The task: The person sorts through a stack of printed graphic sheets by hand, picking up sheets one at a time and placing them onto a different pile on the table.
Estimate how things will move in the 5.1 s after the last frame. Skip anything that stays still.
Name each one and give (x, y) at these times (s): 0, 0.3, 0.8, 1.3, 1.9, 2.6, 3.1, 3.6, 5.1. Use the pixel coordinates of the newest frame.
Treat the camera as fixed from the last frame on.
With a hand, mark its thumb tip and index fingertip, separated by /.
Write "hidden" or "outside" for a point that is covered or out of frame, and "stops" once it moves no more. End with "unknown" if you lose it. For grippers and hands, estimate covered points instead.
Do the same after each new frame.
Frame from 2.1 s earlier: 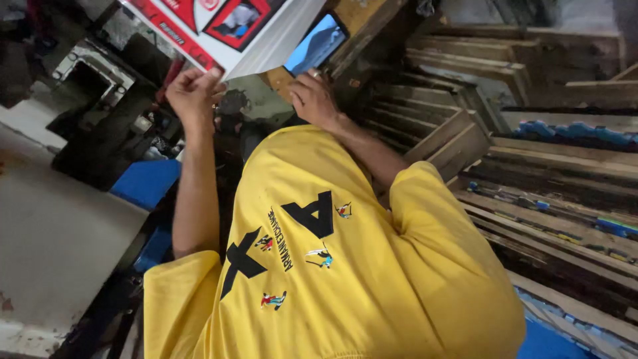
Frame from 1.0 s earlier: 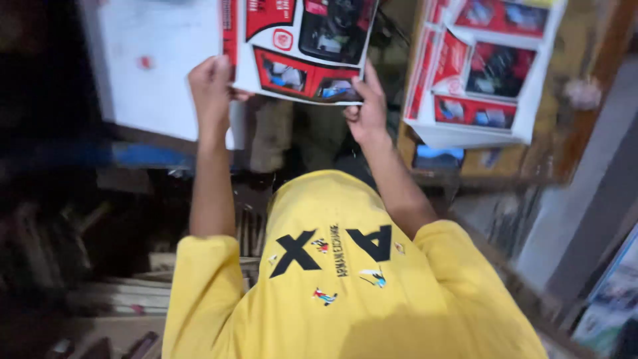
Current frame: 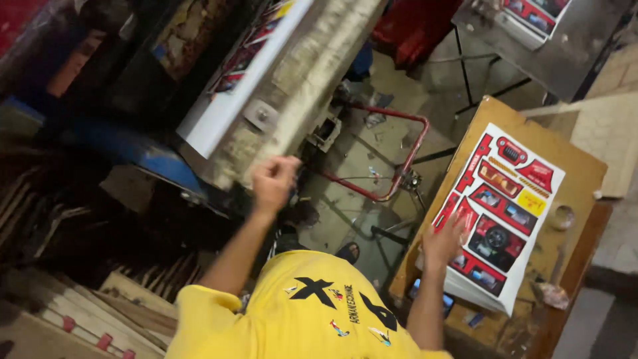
red car graphic sheet: (498, 211) (498, 211) (450, 176) (424, 149) (362, 87) hidden hidden hidden hidden
small blue packet: (476, 320) (476, 320) (476, 320) (476, 320) (476, 320) (476, 320) (561, 355) outside hidden
left hand: (292, 161)/(294, 166) (375, 242)/(374, 238) (393, 201)/(393, 208) (379, 172)/(379, 171) (297, 105)/(292, 110) (471, 333)/(473, 339) (427, 245)/(420, 236) (415, 234)/(407, 238) (413, 238)/(405, 239)
right hand: (426, 226)/(451, 213) (398, 216)/(421, 197) (418, 215)/(438, 203) (430, 210)/(424, 204) (372, 139)/(384, 124) (441, 304)/(446, 302) unknown

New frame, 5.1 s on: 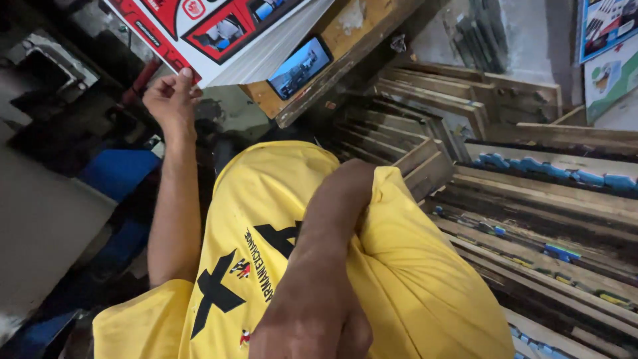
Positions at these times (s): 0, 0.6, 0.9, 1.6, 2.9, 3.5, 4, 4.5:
red car graphic sheet: (204, 22) (213, 9) (156, 18) outside hidden hidden hidden hidden
red car graphic sheet: hidden hidden hidden (89, 13) (89, 13) (101, 74) (85, 61) (103, 73)
left hand: (184, 69)/(184, 78) (174, 68)/(172, 81) (107, 47)/(117, 43) outside (128, 88)/(122, 84) (124, 87)/(122, 94) (136, 84)/(124, 84) (144, 82)/(134, 83)
right hand: outside outside/(343, 339) unknown

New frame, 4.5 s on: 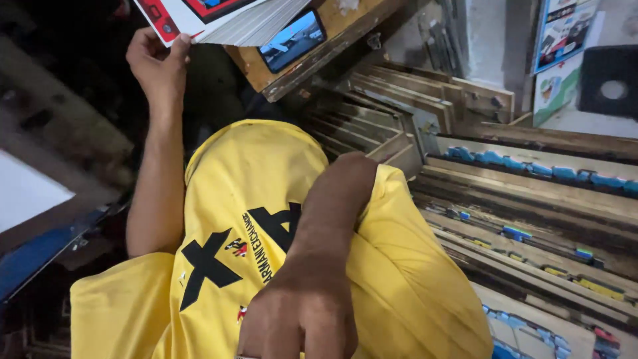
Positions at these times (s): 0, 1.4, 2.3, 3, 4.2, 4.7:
red car graphic sheet: (204, 10) (106, 25) outside hidden hidden hidden
left hand: (185, 37)/(172, 36) (22, 34)/(37, 16) outside (148, 85)/(149, 79) outside outside

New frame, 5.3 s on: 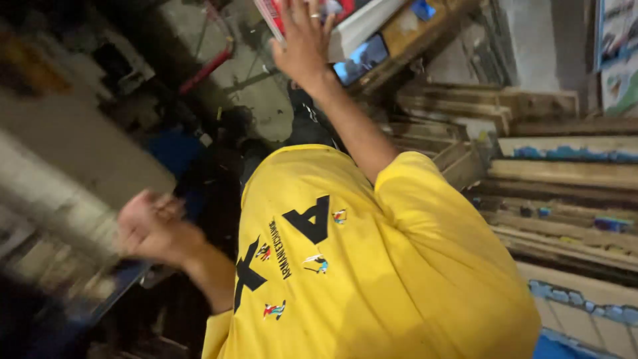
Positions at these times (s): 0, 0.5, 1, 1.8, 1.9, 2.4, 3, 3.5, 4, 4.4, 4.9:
red car graphic sheet: (314, 10) (314, 10) outside (56, 63) (58, 69) hidden hidden hidden hidden hidden hidden
red car graphic sheet: hidden hidden hidden outside outside outside outside (269, 26) outside outside outside
left hand: (142, 199)/(151, 191) (272, 85)/(276, 84) (226, 29)/(215, 11) (54, 127)/(65, 131) (56, 123)/(66, 130) (56, 201)/(66, 193) (271, 107)/(269, 100) (242, 62)/(242, 52) (61, 148)/(80, 139) outside (16, 257)/(23, 247)
right hand: (273, 41)/outside (261, 52)/(259, 21) unknown

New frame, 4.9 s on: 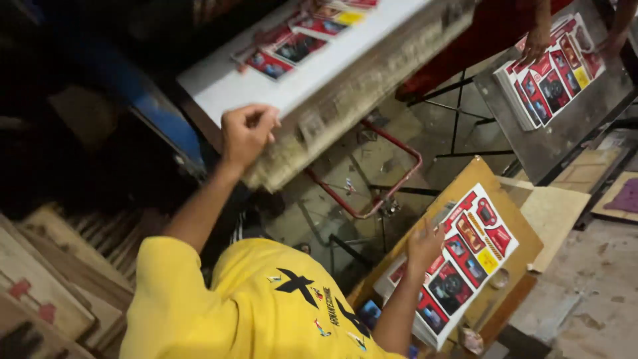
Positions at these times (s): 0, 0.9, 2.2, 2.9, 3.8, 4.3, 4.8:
red car graphic sheet: (457, 261) (469, 242) (336, 93) hidden hidden hidden hidden
red car graphic sheet: hidden hidden (466, 276) (466, 276) (417, 254) (363, 158) (320, 101)
left hand: (275, 114)/(279, 116) (436, 259)/(431, 240) (286, 108)/(278, 101) outside (387, 231)/(383, 233) (323, 120)/(314, 122) (274, 98)/(278, 100)
right hand: (417, 226)/(428, 217) (437, 261)/(452, 251) (374, 196)/(380, 179) (365, 249)/(384, 243) (397, 267)/(398, 255) (371, 190)/(386, 180) (398, 233)/(405, 226)

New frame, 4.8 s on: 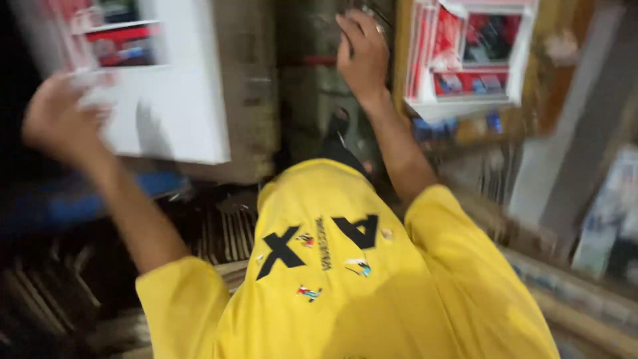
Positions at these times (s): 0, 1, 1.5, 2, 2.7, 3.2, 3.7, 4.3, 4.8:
red car graphic sheet: (474, 40) (481, 58) (435, 34) outside hidden hidden hidden hidden hidden
red car graphic sheet: hidden hidden (500, 55) (500, 55) (500, 55) (500, 55) (484, 59) outside (242, 8)
left hand: (72, 89)/(80, 84) (382, 86)/(381, 88) (325, 68)/(326, 70) (184, 33)/(182, 39) (348, 123)/(354, 128) (393, 93)/(393, 98) (429, 45)/(429, 26) (222, 37)/(229, 47) (183, 48)/(174, 50)
right hand: (348, 40)/(343, 22) (419, 87)/(433, 64) (424, 65)/(418, 39) (305, 40)/(305, 7) (407, 77)/(434, 46) (394, 82)/(409, 52) unknown

